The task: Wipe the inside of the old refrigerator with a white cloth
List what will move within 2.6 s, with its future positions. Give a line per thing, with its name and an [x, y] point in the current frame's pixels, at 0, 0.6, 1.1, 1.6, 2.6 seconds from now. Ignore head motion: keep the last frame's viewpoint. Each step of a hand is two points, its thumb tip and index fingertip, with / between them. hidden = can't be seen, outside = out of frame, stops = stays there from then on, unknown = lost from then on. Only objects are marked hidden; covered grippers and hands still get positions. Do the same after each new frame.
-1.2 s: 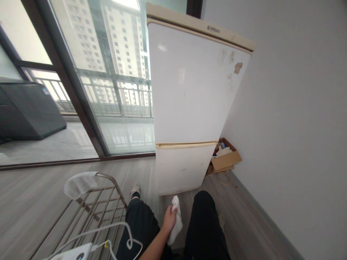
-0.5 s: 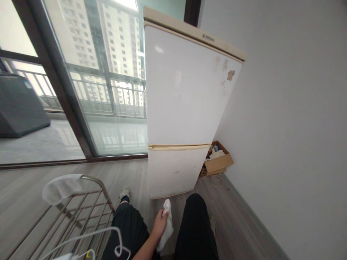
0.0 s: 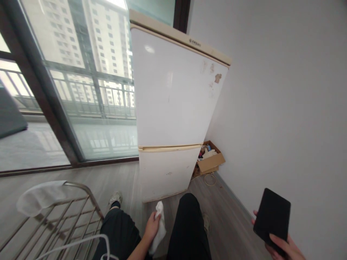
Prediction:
black smartphone: [273, 220] [278, 208] [277, 209] [273, 206] [273, 207]
right hand: [267, 232]/[263, 213] [266, 217]/[269, 201] [281, 211]/[272, 199] stops

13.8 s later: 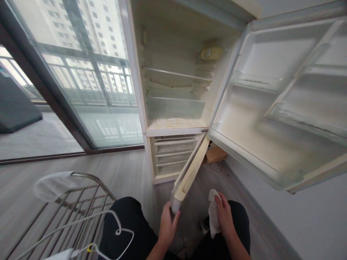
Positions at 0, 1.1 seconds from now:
white cloth: [214, 213] [213, 231]
small white freezer door: [189, 173] [204, 180]
left hand: [178, 208]/[174, 198] [194, 240]/[194, 219]
right hand: [216, 196]/[212, 192] [212, 206]/[217, 191]

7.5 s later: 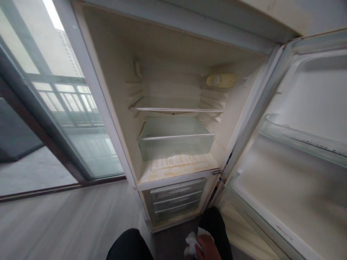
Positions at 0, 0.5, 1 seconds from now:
white cloth: [192, 246] [191, 244] [178, 226]
right hand: [196, 245]/[196, 244] [198, 242]/[197, 238] [192, 217]/[188, 206]

